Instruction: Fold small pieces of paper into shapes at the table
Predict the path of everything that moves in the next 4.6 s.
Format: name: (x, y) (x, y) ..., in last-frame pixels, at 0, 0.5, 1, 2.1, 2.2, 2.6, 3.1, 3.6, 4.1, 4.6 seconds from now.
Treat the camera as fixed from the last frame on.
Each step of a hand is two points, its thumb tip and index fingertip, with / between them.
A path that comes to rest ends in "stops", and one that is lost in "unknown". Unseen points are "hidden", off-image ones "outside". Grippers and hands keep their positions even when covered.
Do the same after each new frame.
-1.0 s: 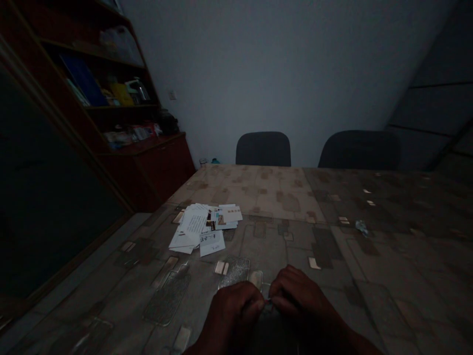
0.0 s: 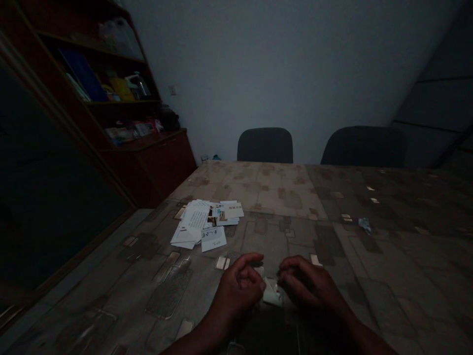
small piece of white paper: (271, 292) (272, 292) (277, 288) (280, 286) (280, 286) (277, 286) stops
left hand: (269, 284)/(261, 259) (258, 292)/(266, 292) (269, 290)/(267, 299) (269, 291)/(270, 301) (273, 292)/(271, 301) (266, 289)/(270, 293) (265, 290)/(269, 292) (266, 289)/(269, 291) stops
right hand: (285, 275)/(281, 275) (282, 285)/(279, 278) (280, 279)/(275, 278) (286, 285)/(286, 294) (285, 284)/(286, 294) (282, 285)/(286, 293) (300, 302)/(294, 312) (306, 309)/(284, 296) (301, 307)/(283, 294) (301, 298)/(287, 296)

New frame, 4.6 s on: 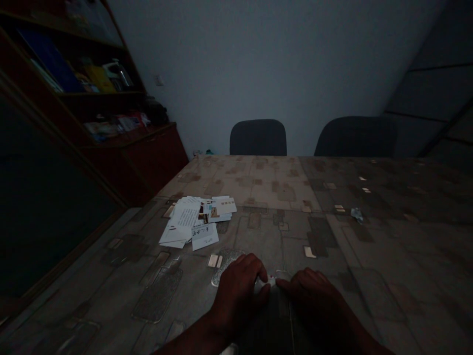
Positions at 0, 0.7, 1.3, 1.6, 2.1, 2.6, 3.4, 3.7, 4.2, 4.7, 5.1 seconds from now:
small piece of white paper: (269, 282) (268, 282) (271, 280) (267, 281) (269, 281) (266, 280) (265, 279) (267, 277) (266, 271) (262, 271) (263, 275)
left hand: (258, 285)/(263, 282) (259, 286)/(264, 282) (261, 284)/(266, 284) (254, 290)/(258, 296) (264, 289)/(264, 289) (263, 295)/(270, 289) (259, 296)/(269, 287) (255, 286)/(268, 284) (260, 274)/(266, 268) (259, 273)/(260, 276) (261, 270)/(260, 282)
right hand: (294, 290)/(280, 290) (293, 295)/(277, 287) (293, 293)/(280, 289) (293, 293)/(277, 288) (296, 294)/(280, 291) (282, 291)/(271, 285) (279, 282)/(269, 282) (272, 278)/(269, 278) (269, 271)/(270, 282) (268, 266)/(270, 278) (267, 273)/(269, 282)

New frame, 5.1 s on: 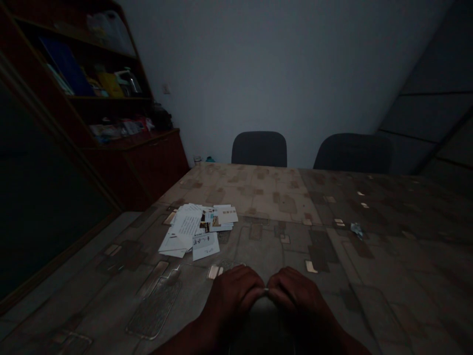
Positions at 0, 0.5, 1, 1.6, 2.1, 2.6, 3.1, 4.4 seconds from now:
left hand: (264, 284)/(262, 298) (266, 286)/(263, 298) (262, 283)/(261, 296) (262, 276)/(261, 276) (262, 278)/(256, 257) (262, 284)/(259, 262) (265, 285)/(260, 271) (262, 286)/(261, 272)

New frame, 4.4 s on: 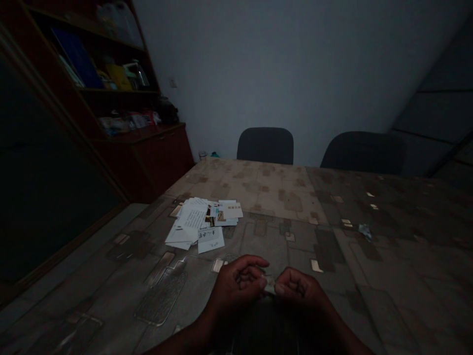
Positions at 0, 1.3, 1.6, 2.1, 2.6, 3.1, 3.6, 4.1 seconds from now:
left hand: (267, 282)/(267, 268) (268, 291)/(266, 268) (268, 293)/(266, 270) (263, 285)/(265, 265) (260, 291)/(265, 299) (262, 294)/(265, 300) (269, 290)/(266, 298) (272, 291)/(263, 290)
right hand: (275, 283)/(283, 295) (271, 286)/(279, 294) (271, 287)/(279, 297) (271, 291)/(280, 302) (273, 293)/(282, 311) (270, 298)/(280, 312) (270, 296)/(279, 306) (276, 283)/(283, 295)

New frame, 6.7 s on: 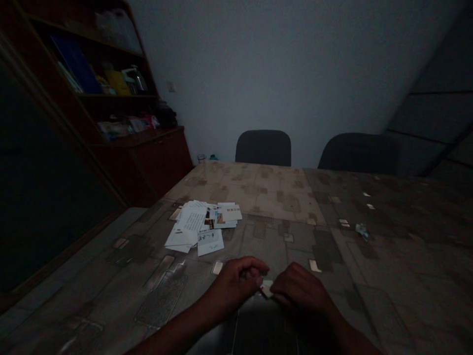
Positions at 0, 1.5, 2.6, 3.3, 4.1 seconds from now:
small piece of white paper: (267, 289) (259, 280) stops
left hand: (262, 280)/(267, 275) (260, 292)/(252, 300) (256, 290)/(251, 305) (255, 290)/(251, 302) (257, 292)/(254, 301)
right hand: (274, 286)/(272, 295) (270, 298)/(264, 295) (268, 297)/(265, 298) (270, 294)/(267, 299) (267, 288)/(272, 301)

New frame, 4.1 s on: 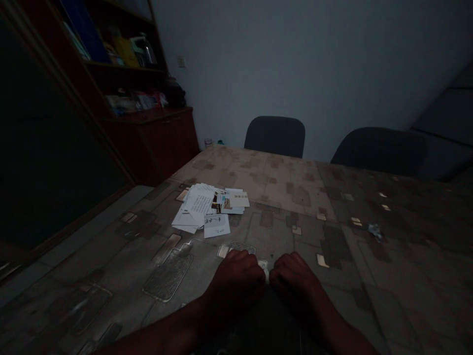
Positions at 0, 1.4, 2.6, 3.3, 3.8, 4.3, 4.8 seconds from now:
small piece of white paper: (265, 269) (265, 268) (265, 269) (263, 271) (268, 272) (269, 270) (278, 265)
left hand: (261, 279)/(258, 286) (258, 276)/(257, 279) (258, 275)/(260, 278) (250, 283)/(267, 280) (265, 279)/(265, 278) (263, 265)/(268, 276) (281, 262)/(276, 270)
right hand: (272, 276)/(275, 289) (276, 277)/(272, 281) (277, 280)/(270, 281) (282, 282)/(274, 282) (279, 278)/(270, 282) (275, 271)/(274, 275) (284, 263)/(282, 271)

